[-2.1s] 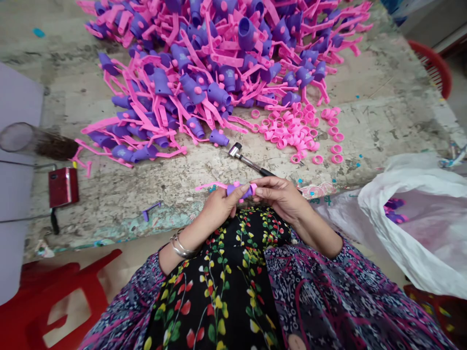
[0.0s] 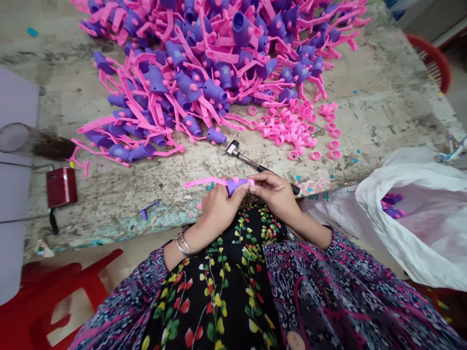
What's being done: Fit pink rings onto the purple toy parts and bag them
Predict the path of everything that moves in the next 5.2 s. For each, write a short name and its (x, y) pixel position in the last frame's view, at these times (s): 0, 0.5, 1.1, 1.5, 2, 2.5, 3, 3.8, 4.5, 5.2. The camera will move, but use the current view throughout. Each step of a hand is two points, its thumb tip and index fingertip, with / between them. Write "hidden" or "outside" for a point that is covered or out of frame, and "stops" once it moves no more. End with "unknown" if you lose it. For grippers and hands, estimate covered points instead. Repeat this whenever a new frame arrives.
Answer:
purple toy part with pink legs: (234, 185) (240, 189) (237, 192) (237, 192) (237, 193) (237, 192) (236, 192) (245, 196) (250, 192) (313, 156)
pink ring: (252, 183) (253, 187) (251, 189) (251, 190) (251, 191) (248, 193) (248, 192) (262, 203) (262, 195) (336, 155)
left hand: (246, 184)/(236, 187) (245, 184)/(239, 198) (244, 183)/(239, 196) (246, 184)/(239, 198) (246, 184)/(240, 199) (237, 180)/(233, 202) (236, 180)/(231, 201) (256, 189)/(240, 191) (250, 178)/(246, 198) (259, 193)/(249, 166)
right hand: (247, 187)/(248, 180) (246, 195)/(246, 179) (245, 197)/(243, 184) (244, 197)/(243, 187) (243, 198)/(248, 189) (243, 200)/(245, 193) (244, 198)/(244, 194) (255, 164)/(239, 171) (270, 152)/(241, 164) (323, 155)/(309, 154)

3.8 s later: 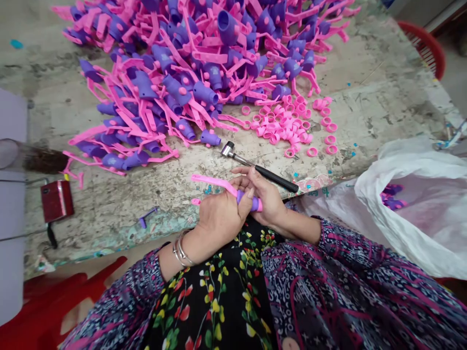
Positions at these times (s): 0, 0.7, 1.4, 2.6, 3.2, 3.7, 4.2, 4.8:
purple toy part with pink legs: (242, 198) (247, 194) (308, 154) hidden hidden hidden hidden hidden
pink ring: (260, 205) (259, 196) (330, 152) hidden hidden hidden hidden hidden
purple toy part with pink legs: (210, 138) (210, 138) (210, 138) (208, 139) (221, 147) (237, 180) (239, 194) (241, 192)
pink ring: hidden hidden hidden hidden hidden (290, 150) (290, 150) (314, 152)
left hand: (253, 191)/(238, 193) (246, 180)/(244, 201) (256, 195)/(244, 167) (242, 198)/(247, 193) (222, 181)/(223, 170) (240, 196)/(231, 172) (245, 196)/(247, 194) (244, 188)/(246, 185)
right hand: (250, 166)/(235, 174) (264, 152)/(235, 167) (317, 153)/(304, 152) (211, 145)/(211, 128) (224, 142)/(225, 141) (241, 175)/(238, 177) (246, 188)/(240, 200) (306, 154)/(309, 150)

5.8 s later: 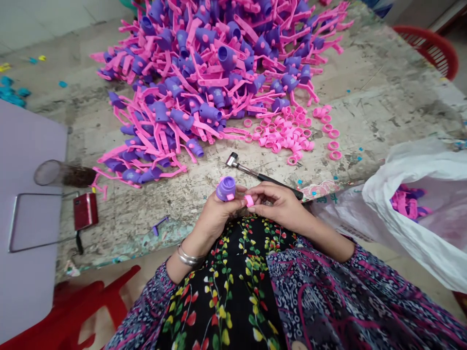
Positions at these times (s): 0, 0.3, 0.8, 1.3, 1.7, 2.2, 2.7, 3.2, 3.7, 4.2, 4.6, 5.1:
purple toy part with pink legs: (226, 189) (229, 190) (228, 190) (228, 192) (228, 192) (230, 194) (235, 196) (240, 198) stops
pink ring: (249, 200) (248, 204) (246, 205) (249, 200) (248, 202) (247, 204) (257, 196) (259, 197) (257, 197) stops
right hand: (249, 208)/(245, 198) (246, 213)/(245, 200) (245, 215)/(242, 204) (253, 208)/(248, 196) (253, 209)/(249, 195) (253, 204)/(247, 195) (264, 198)/(260, 188) (264, 200)/(260, 190) (262, 200)/(259, 191) (259, 199)/(258, 191) stops

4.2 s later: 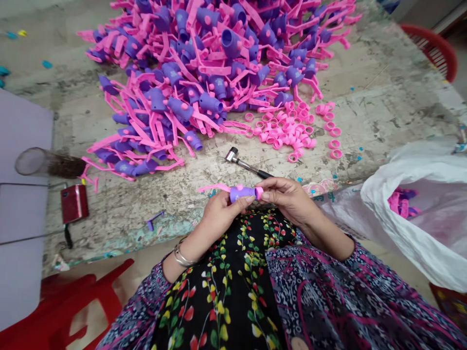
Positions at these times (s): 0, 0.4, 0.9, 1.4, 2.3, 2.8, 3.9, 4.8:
left hand: (252, 196)/(245, 211) (251, 198)/(239, 206) (252, 197)/(237, 201) (252, 195)/(243, 203) (242, 188)/(245, 212) (255, 197)/(250, 191) (244, 185)/(240, 206) (242, 188)/(238, 211)
right hand: (260, 196)/(259, 187) (259, 197)/(258, 188) (257, 196)/(256, 188) (252, 192)/(252, 182) (249, 202)/(248, 191) (256, 184)/(252, 184) (252, 196)/(243, 178) (251, 206)/(249, 194)

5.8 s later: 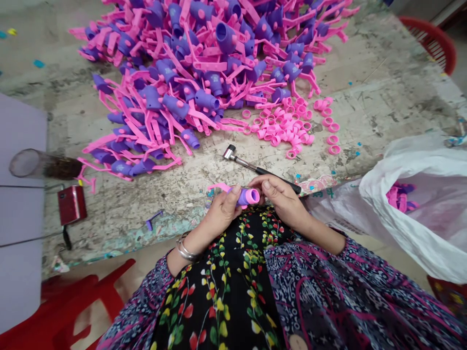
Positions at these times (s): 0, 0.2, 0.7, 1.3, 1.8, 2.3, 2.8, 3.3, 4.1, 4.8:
purple toy part with pink legs: (242, 196) (246, 200) (248, 204) (247, 201) (250, 205) (251, 208) (233, 197) (208, 180) (203, 166) (237, 175)
pink ring: (252, 196) (260, 202) (263, 206) (259, 204) (265, 208) (264, 212) (244, 196) (214, 172) (209, 159) (248, 169)
small hammer with black handle: (254, 168) (254, 168) (254, 168) (254, 168) (254, 168) (254, 168) (254, 168) (256, 171) (250, 174) (243, 167)
left hand: (242, 187)/(240, 206) (246, 189)/(242, 208) (249, 191)/(245, 209) (248, 188)/(246, 200) (254, 194)/(247, 210) (257, 198)/(253, 205) (230, 181)/(233, 203) (195, 166)/(219, 186) (189, 155)/(204, 169) (226, 162)/(244, 179)
right hand: (262, 182)/(250, 188) (265, 165)/(249, 173) (254, 166)/(233, 176) (248, 171)/(234, 170) (252, 168)/(231, 180) (251, 174)/(242, 178) (258, 172)/(254, 167) (271, 184)/(272, 178) (269, 193)/(262, 174) (248, 191)/(248, 177)

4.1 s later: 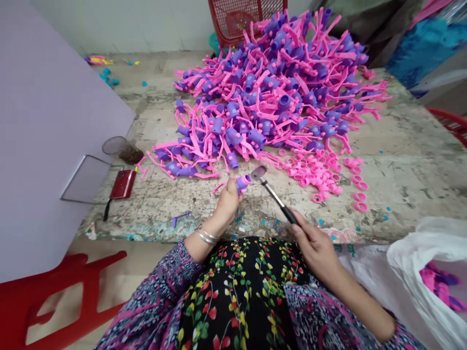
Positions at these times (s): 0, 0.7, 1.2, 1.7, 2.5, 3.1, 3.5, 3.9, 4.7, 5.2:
purple toy part with pink legs: (241, 184) (270, 200) (338, 214) hidden hidden hidden hidden hidden hidden hidden
pink ring: (247, 179) (281, 198) (355, 210) hidden hidden hidden hidden hidden hidden hidden
small hammer with black handle: (279, 202) (274, 194) stops
purple toy part with pink legs: (188, 171) (188, 171) (188, 171) (190, 169) (240, 207) (263, 210) (266, 212) (277, 208) (235, 201) (229, 201)
left hand: (233, 171)/(241, 186) (265, 187)/(274, 206) (299, 267)/(321, 242) (191, 178)/(188, 165) (244, 215)/(244, 198) (275, 228)/(272, 203) (264, 218)/(267, 200) (264, 213)/(263, 206) (244, 197)/(229, 190) (233, 198)/(221, 187)
right hand: (295, 225)/(291, 206) (275, 217)/(275, 205) (324, 218)/(319, 217) (406, 241)/(384, 233) (280, 222)/(278, 204) (264, 229)/(273, 195) (274, 226)/(274, 199) (281, 213)/(277, 199) (305, 212)/(300, 204) (295, 220)/(290, 214)

